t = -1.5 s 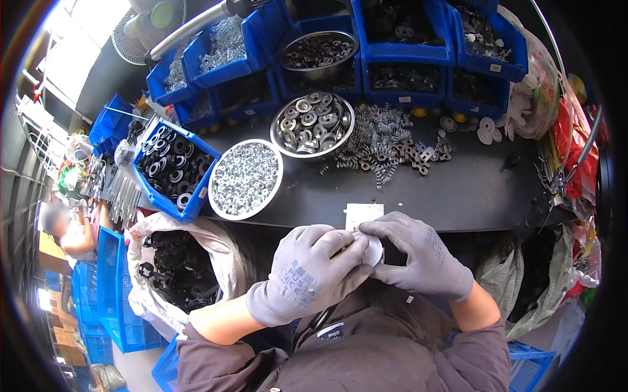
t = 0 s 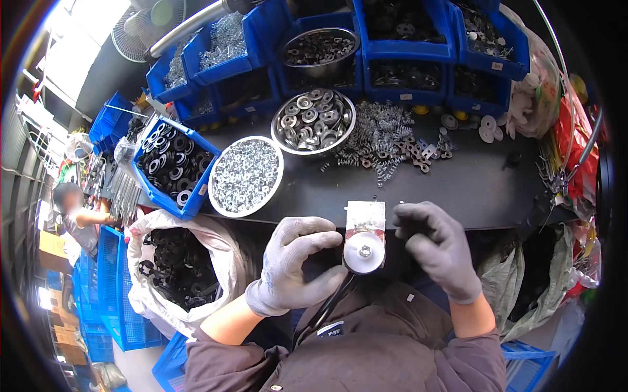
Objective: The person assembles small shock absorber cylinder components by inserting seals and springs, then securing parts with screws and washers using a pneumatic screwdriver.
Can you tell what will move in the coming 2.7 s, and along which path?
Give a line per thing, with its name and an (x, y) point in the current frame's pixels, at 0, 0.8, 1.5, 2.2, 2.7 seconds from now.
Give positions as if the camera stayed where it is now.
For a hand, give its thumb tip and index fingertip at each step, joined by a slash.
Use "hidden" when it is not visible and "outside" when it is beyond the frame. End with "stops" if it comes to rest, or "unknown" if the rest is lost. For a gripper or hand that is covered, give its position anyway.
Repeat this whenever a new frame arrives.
left hand: (333, 268)/(338, 236) (373, 264)/(383, 245) (373, 265)/(382, 246) (350, 263)/(359, 238) (360, 275)/(368, 257)
right hand: (406, 243)/(399, 218) (378, 257)/(366, 239) (377, 263)/(371, 240) (387, 269)/(387, 223) (378, 275)/(373, 237)

